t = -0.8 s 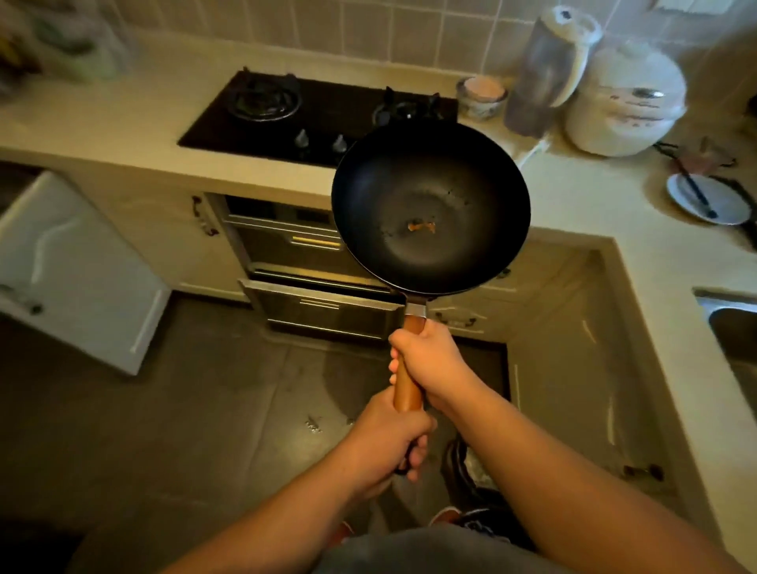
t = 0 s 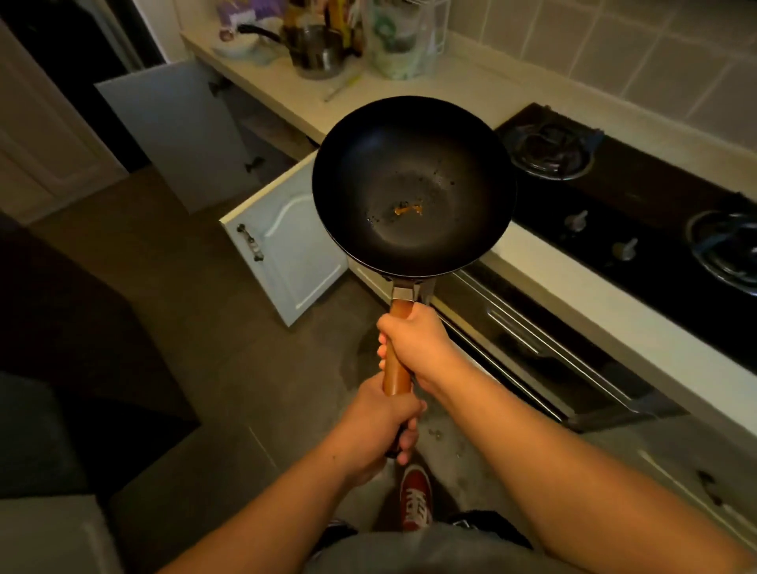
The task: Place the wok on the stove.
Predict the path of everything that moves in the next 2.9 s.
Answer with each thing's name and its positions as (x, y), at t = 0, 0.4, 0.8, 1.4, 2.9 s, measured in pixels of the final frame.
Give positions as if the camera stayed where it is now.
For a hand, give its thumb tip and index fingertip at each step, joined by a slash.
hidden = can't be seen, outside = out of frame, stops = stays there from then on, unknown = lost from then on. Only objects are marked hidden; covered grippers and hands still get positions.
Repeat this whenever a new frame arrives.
black wok with wooden handle: (413, 195) (343, 131) (321, 83) (387, 50) (430, 43)
left hand: (423, 411)/(417, 394) (355, 301)/(352, 288) (292, 219)/(289, 210) (341, 150)/(339, 146) (377, 101)/(379, 117)
right hand: (379, 327)/(376, 331) (325, 246)/(322, 244) (293, 183)/(285, 181) (348, 126)/(343, 125) (394, 95)/(396, 110)

